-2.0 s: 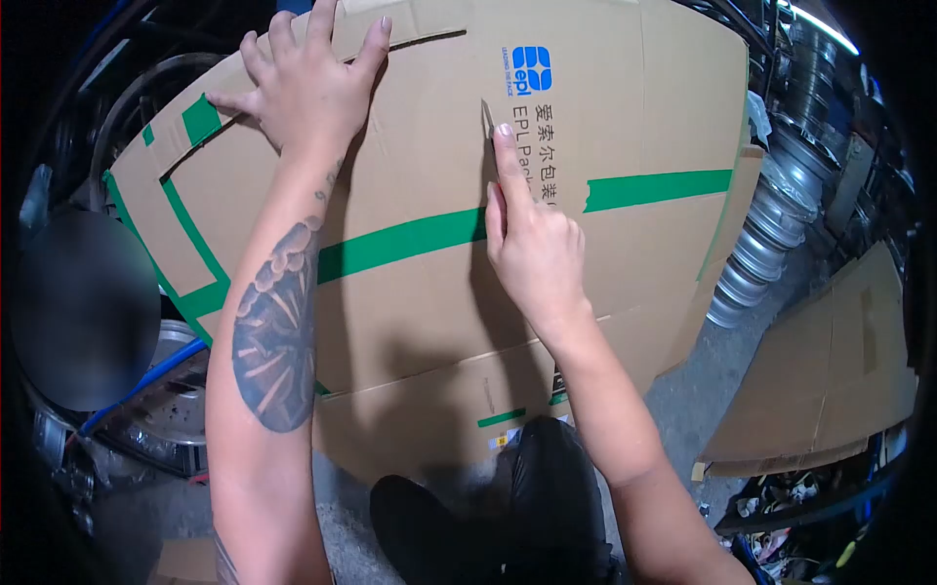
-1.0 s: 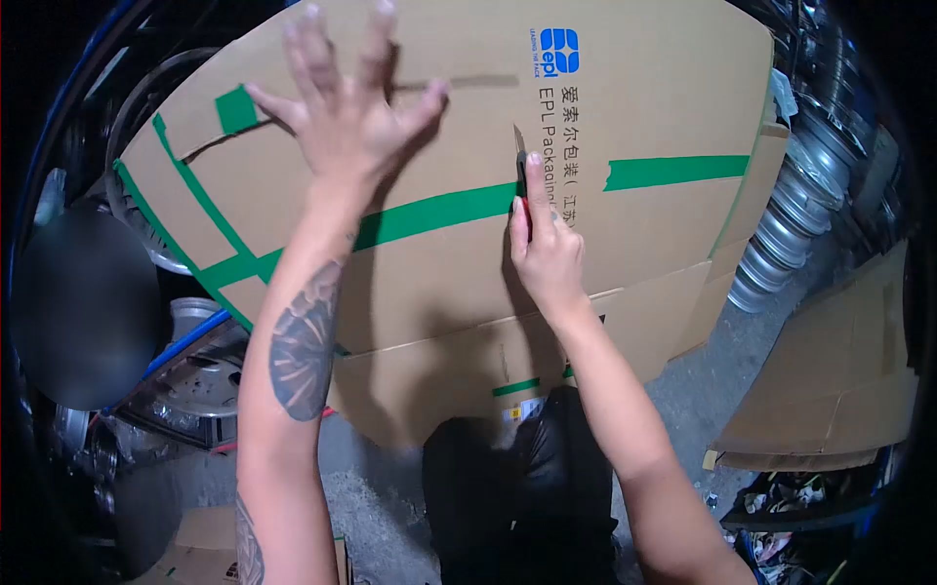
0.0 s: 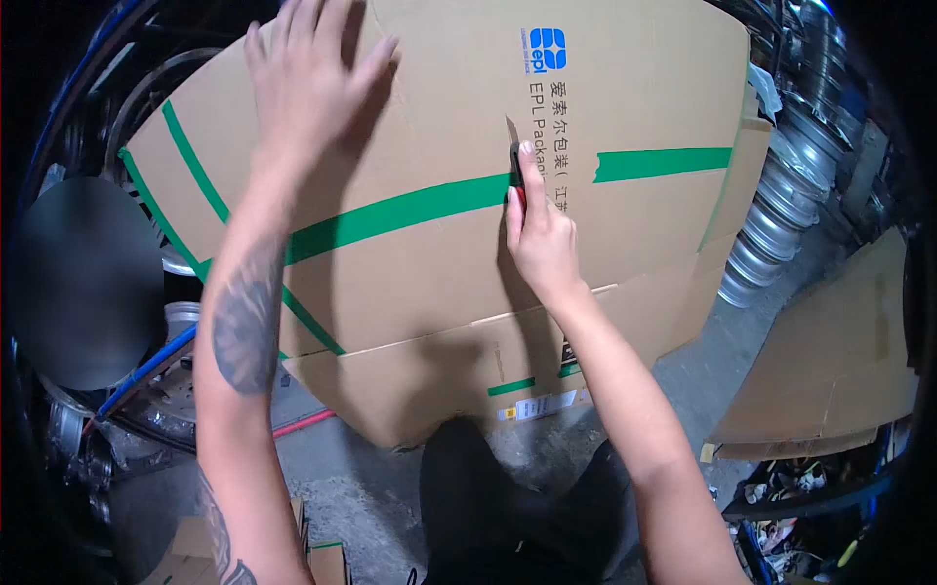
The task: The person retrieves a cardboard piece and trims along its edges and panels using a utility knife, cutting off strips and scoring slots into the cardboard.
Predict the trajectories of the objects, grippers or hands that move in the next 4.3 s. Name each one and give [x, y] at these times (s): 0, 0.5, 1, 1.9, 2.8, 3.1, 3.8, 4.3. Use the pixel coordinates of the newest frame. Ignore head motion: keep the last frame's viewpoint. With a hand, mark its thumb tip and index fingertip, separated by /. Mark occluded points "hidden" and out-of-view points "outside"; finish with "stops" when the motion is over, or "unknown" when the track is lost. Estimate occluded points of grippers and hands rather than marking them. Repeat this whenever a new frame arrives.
red and black utility knife: [517, 165] [517, 168] [516, 171] [530, 187] [526, 161] [525, 160] [537, 163] [534, 165]
narrow cardboard strip with green tape: [390, 331] [401, 448] [401, 448] [433, 454] [525, 149] [544, 146] [551, 165] [546, 168]
left hand: [393, 56]/outside [418, 75]/outside [425, 66]/outside [429, 460]/[423, 449] [490, 135]/[494, 91] [496, 172]/[488, 84] [508, 175]/[494, 84] [511, 184]/[492, 95]
right hand: [512, 194]/[529, 146] [512, 194]/[528, 146] [508, 194]/[524, 148] [517, 189]/[537, 173] [522, 191]/[543, 142] [523, 193]/[540, 144] [541, 196]/[545, 136] [536, 196]/[539, 140]

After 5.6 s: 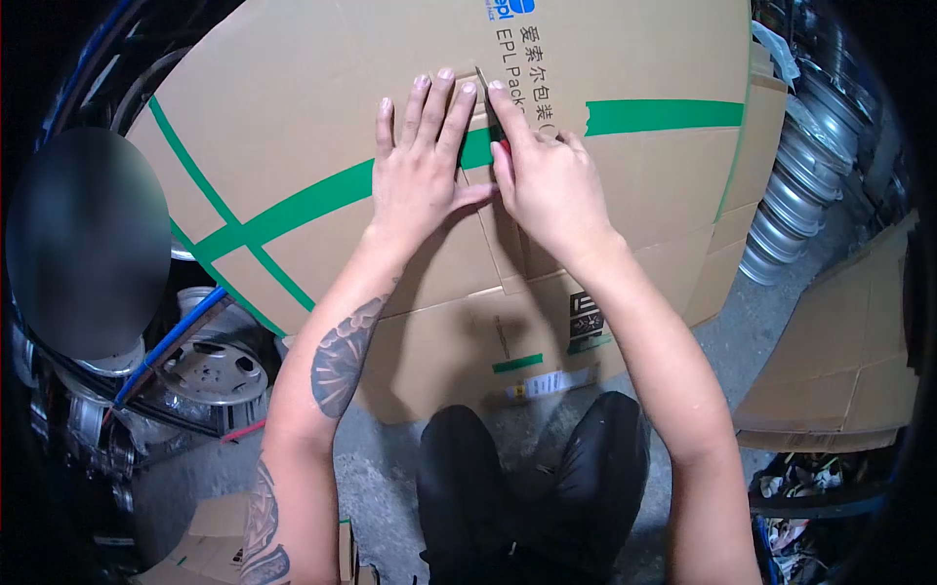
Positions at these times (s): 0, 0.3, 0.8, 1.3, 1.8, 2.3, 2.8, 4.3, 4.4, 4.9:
red and black utility knife: [493, 120] [498, 123] [497, 119] [503, 154] [514, 209] [527, 269] [531, 311] [531, 314] [532, 313] [533, 336]
narrow cardboard strip with green tape: [483, 183] [489, 191] [487, 190] [486, 188] [490, 188] [494, 195] [491, 192] [518, 338] stops
left hand: [495, 191]/[470, 85] [497, 191]/[472, 88] [493, 193]/[473, 89] [488, 192]/[468, 84] [485, 196]/[461, 85] [482, 194]/[463, 87] [471, 191]/[456, 88] [513, 344]/[519, 296] stops
right hand: [498, 150]/[499, 87] [503, 149]/[500, 90] [500, 148]/[504, 91] [505, 182]/[507, 130] [519, 236]/[522, 183] [531, 287]/[537, 249] [532, 330]/[539, 297] [532, 330]/[539, 297] [535, 331]/[540, 298] [538, 353]/[542, 323]

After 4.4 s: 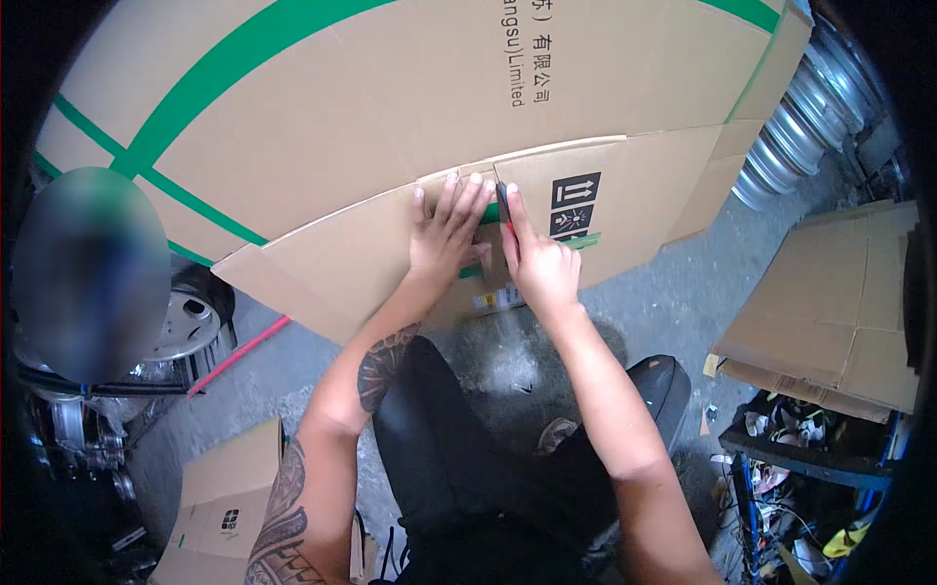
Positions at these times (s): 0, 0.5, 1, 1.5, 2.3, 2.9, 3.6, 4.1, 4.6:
red and black utility knife: [505, 208] [507, 237] [507, 242] [512, 242] [506, 226] [510, 260] [514, 297] stops
narrow cardboard strip with green tape: [488, 241] [492, 241] [492, 241] [494, 241] [492, 241] [493, 241] [493, 240] [495, 240] [499, 275]
left hand: [482, 248]/[488, 185] [479, 246]/[488, 182] [481, 247]/[489, 184] [483, 246]/[488, 183] [483, 247]/[491, 183] [486, 244]/[488, 184] [482, 246]/[492, 185] [486, 242]/[490, 187] [496, 282]/[503, 249]
right hand: [509, 231]/[516, 188] [512, 259]/[518, 221] [512, 261]/[516, 226] [514, 262]/[519, 226] [510, 244]/[514, 211] [512, 277]/[518, 249] [516, 313]/[517, 289] stops

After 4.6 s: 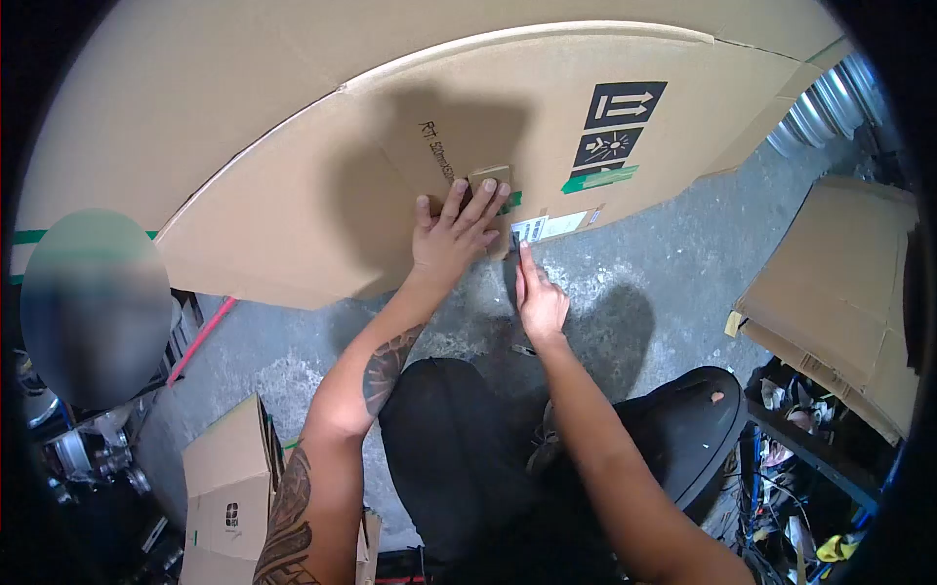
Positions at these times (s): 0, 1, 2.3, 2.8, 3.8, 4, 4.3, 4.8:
red and black utility knife: [518, 254] [523, 279] [685, 251] hidden [861, 235] [838, 201] [709, 243] [738, 181]
narrow cardboard strip with green tape: [495, 216] [494, 214] [241, 195] [242, 198] outside outside hidden hidden
left hand: [492, 228]/[503, 187] [495, 227]/[504, 191] [272, 204]/[277, 175] [276, 211]/[277, 167] unknown
right hand: [521, 275]/[523, 243] [526, 294]/[528, 268] [696, 252]/[660, 251] unknown

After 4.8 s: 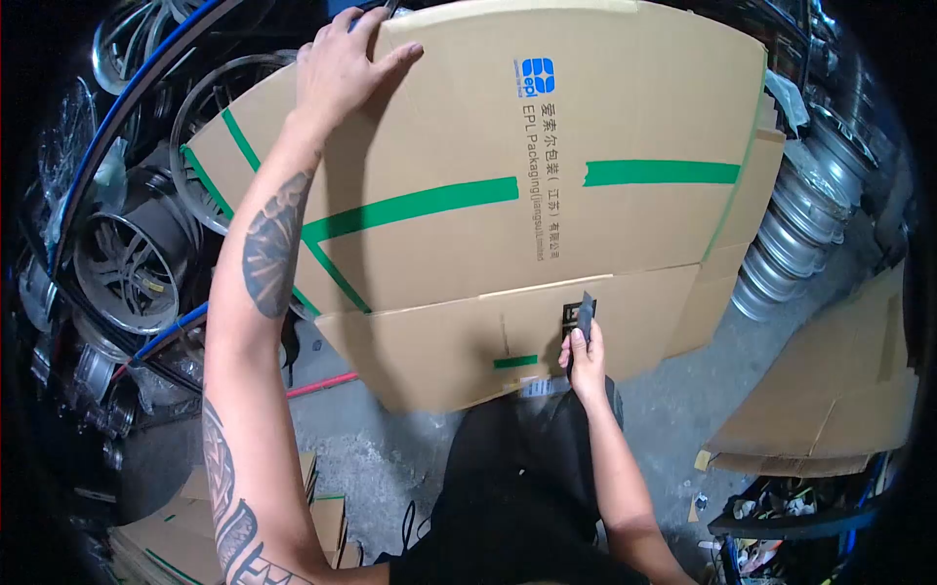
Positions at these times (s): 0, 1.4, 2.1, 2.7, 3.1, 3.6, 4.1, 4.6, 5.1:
red and black utility knife: [583, 325] [504, 34] [490, 26] [484, 12] [485, 38] [498, 94] [506, 121] [521, 203] [526, 230]
large flattened cardboard box with green tape: [476, 196] [483, 210] [487, 209] [488, 210] [487, 214] [487, 214] [492, 213] [491, 206] [487, 198]
left hand: [414, 50]/[381, 15] [422, 60]/[374, 42] [419, 58]/[375, 39] [424, 59]/[375, 41] [411, 54]/[377, 41] [412, 53]/[365, 51] [419, 56]/[366, 52] [433, 73]/[393, 52] [398, 121]/[362, 102]
right hand: [576, 329]/[574, 319] [494, 53]/[517, 47] [484, 50]/[512, 34] [482, 43]/[510, 28] [482, 65]/[501, 54] [493, 116]/[510, 99] [500, 146]/[516, 125] [514, 222]/[531, 202] [520, 247]/[536, 224]

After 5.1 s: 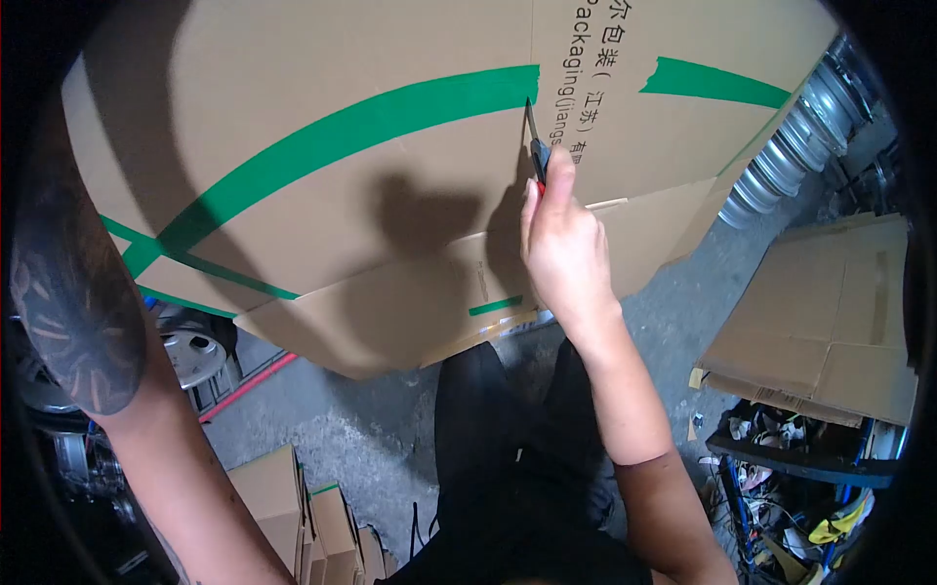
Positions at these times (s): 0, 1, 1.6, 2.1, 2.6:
red and black utility knife: [539, 161] [531, 224] [528, 237] stops
large flattened cardboard box with green tape: [447, 105] [440, 109] [445, 153] [449, 130] [444, 142]
right hand: [530, 189]/[557, 151] [520, 244]/[543, 215] [520, 253]/[537, 232] [527, 250]/[540, 229] [519, 256]/[534, 237]

